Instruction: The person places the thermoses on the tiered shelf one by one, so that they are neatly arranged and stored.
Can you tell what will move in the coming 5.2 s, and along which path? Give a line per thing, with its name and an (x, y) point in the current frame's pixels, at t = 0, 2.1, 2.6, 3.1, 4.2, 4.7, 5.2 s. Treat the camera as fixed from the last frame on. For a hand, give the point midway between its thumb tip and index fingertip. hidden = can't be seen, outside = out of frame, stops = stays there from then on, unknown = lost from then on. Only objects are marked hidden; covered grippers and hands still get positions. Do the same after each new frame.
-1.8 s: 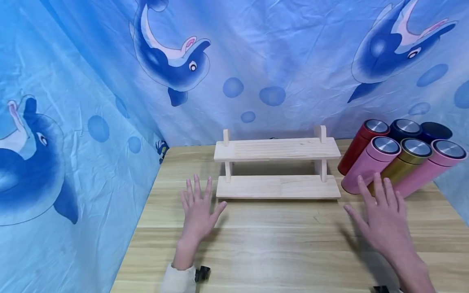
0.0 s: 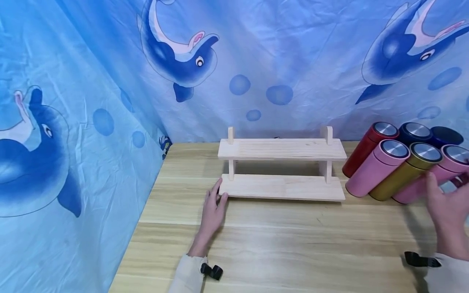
pink thermos: (435, 176) hidden (349, 153) (308, 136) (250, 117) (248, 118) (245, 118)

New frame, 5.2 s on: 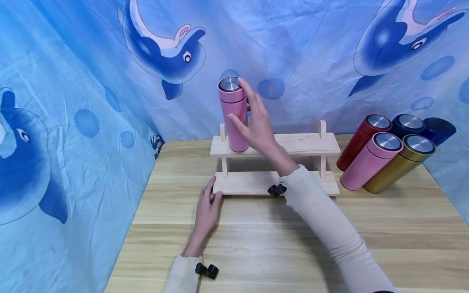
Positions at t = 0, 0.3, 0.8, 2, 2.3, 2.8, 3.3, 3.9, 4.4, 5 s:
right hand: (230, 95) (231, 96) (240, 102) (293, 136) (309, 142) (321, 159) (347, 164) (396, 158) (424, 153) (419, 155)

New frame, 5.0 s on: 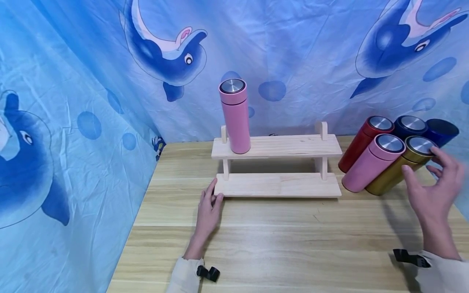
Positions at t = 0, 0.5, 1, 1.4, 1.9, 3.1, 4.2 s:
gold thermos: (401, 165) (401, 165) (403, 166) (413, 168) (421, 171) (379, 156) (320, 129)
right hand: (421, 156) (412, 159) (414, 161) (427, 162) (434, 165) (393, 150) (330, 112)

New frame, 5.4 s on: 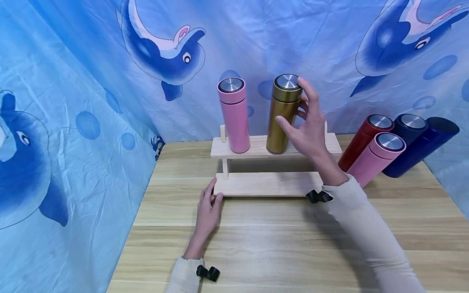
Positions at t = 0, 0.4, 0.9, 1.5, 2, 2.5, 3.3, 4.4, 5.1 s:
right hand: (285, 97) (280, 99) (275, 98) (276, 99) (283, 102) (296, 115) (327, 139) (385, 150) (388, 150)

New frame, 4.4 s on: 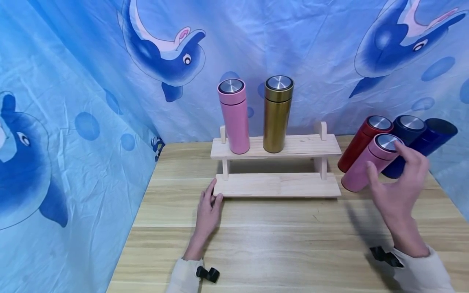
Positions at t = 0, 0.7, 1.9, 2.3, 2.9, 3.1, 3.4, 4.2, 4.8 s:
pink thermos: (372, 163) (371, 162) (371, 163) (375, 162) (376, 149) (377, 145) (363, 134) (330, 116) (320, 114)

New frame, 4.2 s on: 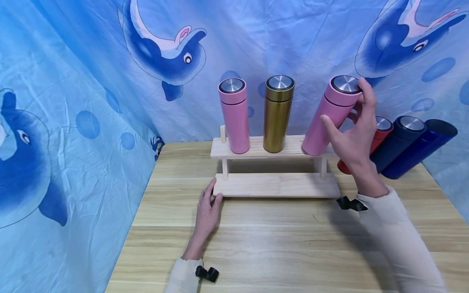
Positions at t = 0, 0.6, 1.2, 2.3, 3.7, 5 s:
pink thermos: (331, 116) (320, 114) stops
right hand: (339, 97) (328, 96) (326, 93) (361, 115) (434, 145) (435, 139)

